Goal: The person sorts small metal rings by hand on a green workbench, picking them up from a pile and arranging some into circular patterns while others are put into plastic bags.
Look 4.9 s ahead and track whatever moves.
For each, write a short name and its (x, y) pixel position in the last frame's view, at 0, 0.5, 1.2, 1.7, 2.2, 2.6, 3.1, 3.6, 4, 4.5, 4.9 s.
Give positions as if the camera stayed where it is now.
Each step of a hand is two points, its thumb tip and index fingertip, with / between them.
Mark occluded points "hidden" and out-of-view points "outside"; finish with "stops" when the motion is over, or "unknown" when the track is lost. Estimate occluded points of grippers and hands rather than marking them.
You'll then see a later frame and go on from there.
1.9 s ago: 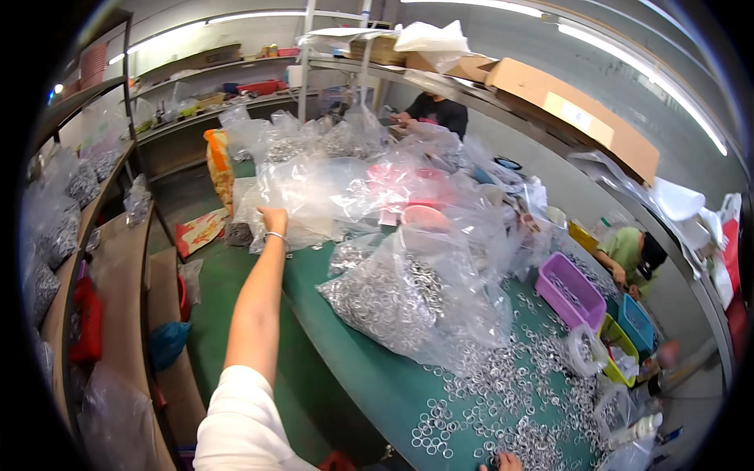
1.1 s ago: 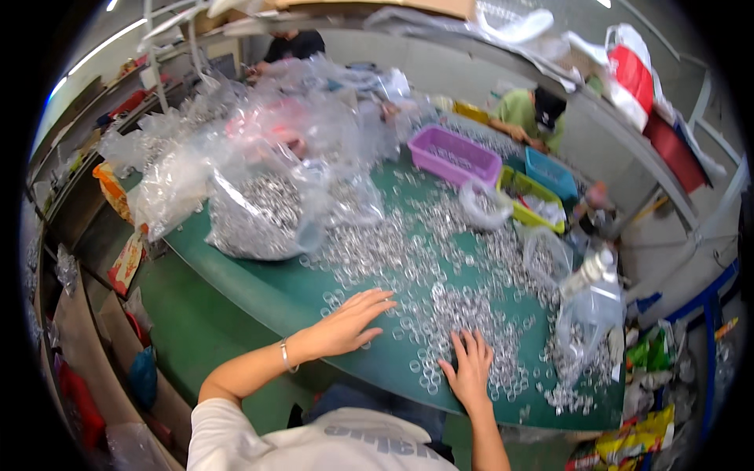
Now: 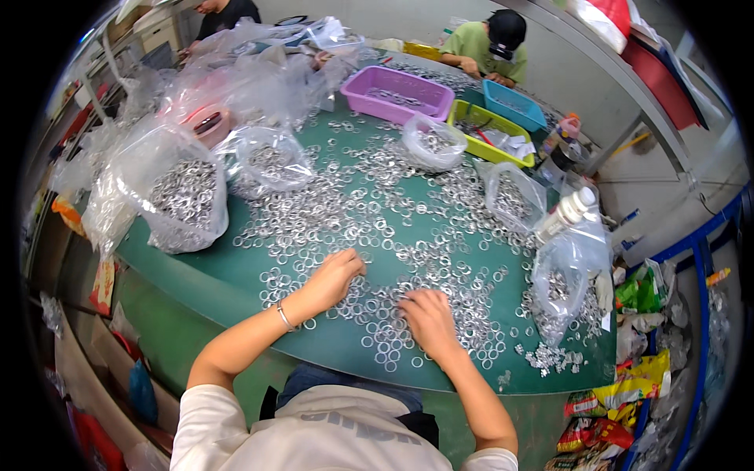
left hand: (354, 276)/(360, 274) (321, 293)/(334, 286) (316, 313)/(332, 299) (340, 303)/(345, 290) (344, 306)/(347, 291) (356, 308)/(355, 289) (368, 303)/(375, 288) (374, 299)/(381, 294) (387, 305)/(393, 305) (383, 319)/(391, 318) (376, 239)/(382, 241)
right hand: (404, 315)/(401, 303) (444, 304)/(444, 292) (407, 298)/(405, 290) (378, 286)/(375, 276) (363, 297)/(364, 287) (377, 288)/(378, 279) (381, 300)/(380, 290) (375, 297)/(381, 295) (397, 305)/(394, 297) (399, 321)/(396, 315) (401, 329)/(396, 324)

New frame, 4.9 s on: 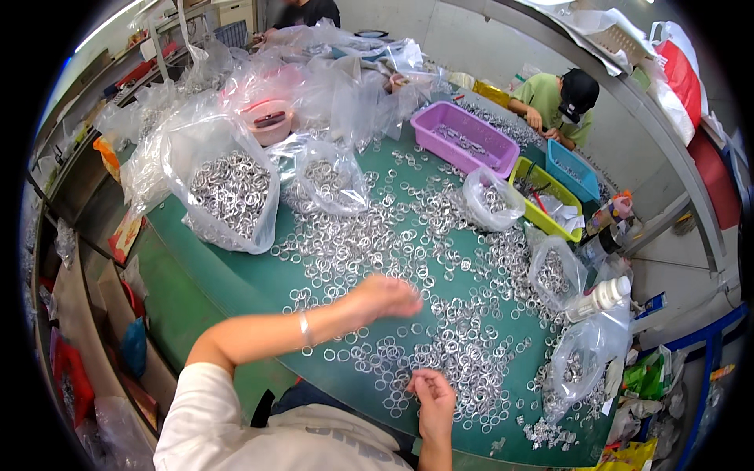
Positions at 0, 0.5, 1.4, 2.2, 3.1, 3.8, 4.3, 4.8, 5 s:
small bunch of silver metal pieces: hidden hidden hidden (463, 352) (478, 367) (491, 367) (469, 345) (480, 343) (498, 341)
left hand: (414, 286)/(419, 288) (430, 309)/(448, 288) (385, 394)/(410, 382) (415, 346)/(429, 336) (422, 352)/(433, 336) (434, 342)/(440, 331) (443, 328)/(447, 324) (433, 322)/(438, 314) (437, 318)/(445, 304)
right hand: (415, 378)/(412, 372) (434, 388)/(451, 376) (449, 341)/(454, 337) (461, 351)/(463, 346) (469, 364)/(475, 357) (500, 358)/(494, 350) (460, 341)/(467, 339) (475, 336)/(476, 337) (505, 324)/(502, 323)

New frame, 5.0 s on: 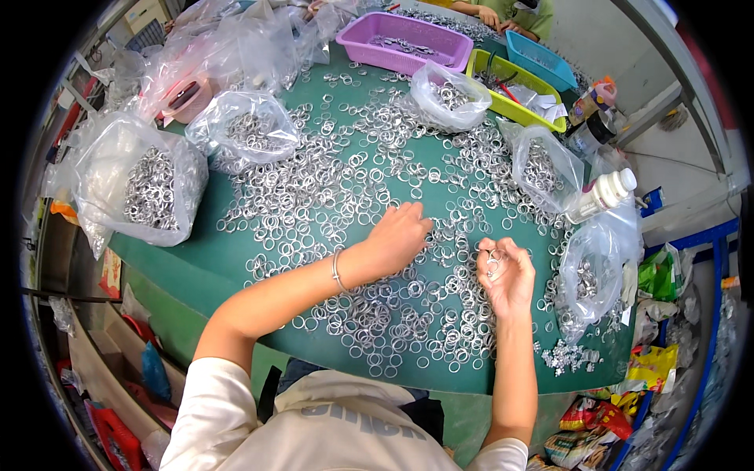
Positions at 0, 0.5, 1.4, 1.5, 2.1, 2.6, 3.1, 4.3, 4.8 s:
handful of silver rings: hidden (400, 246) (405, 245) (393, 251) (353, 348) hidden hidden hidden hidden
left hand: (420, 246)/(425, 229) (409, 230)/(419, 237) (411, 234)/(428, 229) (403, 238)/(420, 240) (351, 320)/(364, 331) (279, 304)/(272, 295) (303, 291)/(300, 276) (249, 275)/(247, 262) (313, 288)/(316, 278)
right hand: (499, 241)/(495, 240) (491, 215)/(495, 241) (460, 213)/(472, 210) (464, 214)/(475, 212) (363, 355)/(360, 340) (369, 335)/(364, 308) (360, 305)/(357, 276) (356, 287)/(346, 262) (355, 320)/(345, 294)

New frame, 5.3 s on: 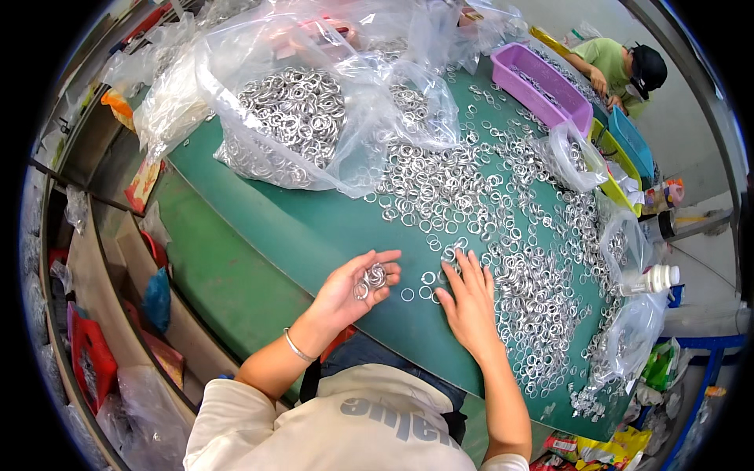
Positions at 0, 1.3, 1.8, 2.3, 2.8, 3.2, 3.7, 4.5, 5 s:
handful of silver rings: (371, 280) (416, 304) (427, 292) (421, 298) (329, 169) hidden hidden hidden hidden
left hand: (369, 252)/(396, 254) (410, 247)/(468, 266) (410, 247)/(465, 254) (407, 261)/(449, 260) (306, 137)/(340, 115) (255, 49)/(262, 66) (414, 306)/(432, 287) (421, 293)/(437, 280) (405, 304)/(424, 292)
right hand: (437, 292)/(446, 265) (430, 305)/(436, 289) (419, 328)/(421, 313) (433, 291)/(437, 289) (476, 234)/(460, 244) (448, 113)/(442, 116) (431, 312)/(436, 282) (465, 339)/(470, 319) (456, 325)/(458, 307)

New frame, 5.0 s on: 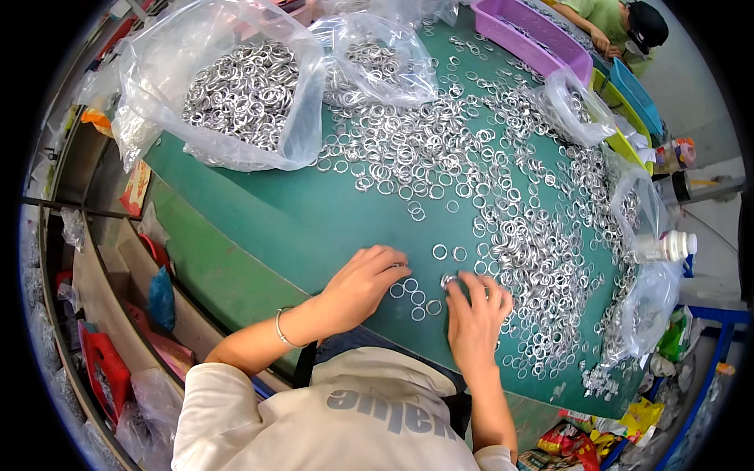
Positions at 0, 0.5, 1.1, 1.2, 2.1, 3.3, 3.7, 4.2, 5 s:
thick silver ring: (449, 283) (446, 308) (453, 320) (453, 319) (449, 330) (455, 327) stops
silver ring: hidden hidden (372, 257) (374, 272) (311, 215) stops
silver ring: (459, 253) (459, 253) (459, 253) (459, 253) (459, 253) (465, 291) (459, 290) (458, 286) (464, 284)
thin silver ring: (439, 252) (439, 252) (439, 252) (439, 252) (439, 252) (439, 252) (439, 252) (429, 252) (409, 263)
left hand: (391, 283)/(410, 268) (377, 283)/(395, 269) (368, 263)/(378, 248) (369, 275)/(380, 264) (420, 326)/(430, 313) (328, 223)/(336, 207) (330, 230)/(339, 202) (418, 259)/(434, 249) (396, 284)/(422, 267)
right hand: (451, 301)/(451, 282) (453, 315)/(452, 299) (462, 329)/(461, 314) (457, 330)/(458, 313) (437, 335)/(447, 325) (464, 300)/(471, 282) (462, 294)/(466, 278) (454, 293)/(460, 283) (465, 288)/(467, 279)

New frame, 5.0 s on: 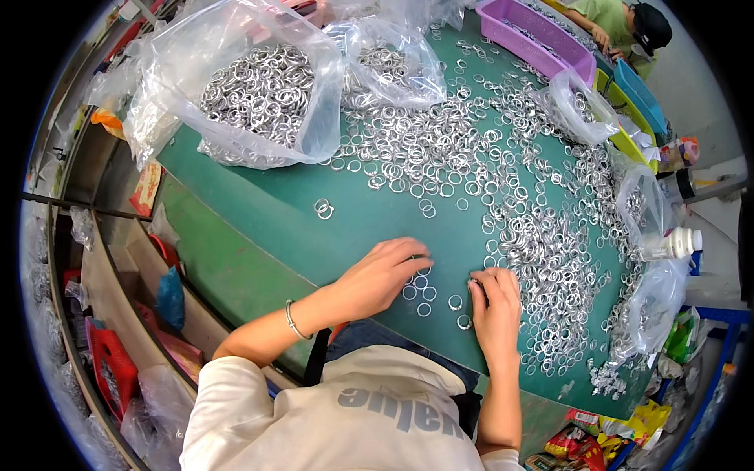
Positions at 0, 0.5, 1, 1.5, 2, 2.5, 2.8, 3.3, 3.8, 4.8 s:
left hand: (407, 281)/(432, 264) (409, 219)/(428, 202) (389, 265)/(419, 240) (377, 257)/(405, 234) (384, 223)/(413, 198) (382, 261)/(411, 244) (349, 231)/(370, 200) (414, 291)/(448, 270) (422, 198)/(446, 171) (393, 222)/(415, 197)
right hand: (474, 285)/(476, 276) (456, 234)/(465, 207) (453, 242)/(450, 216) (446, 240)/(446, 215) (436, 223)/(433, 199) (448, 226)/(451, 200) (447, 218)/(438, 196) (494, 228)/(489, 201) (452, 192)/(456, 165) (428, 217)/(433, 191)

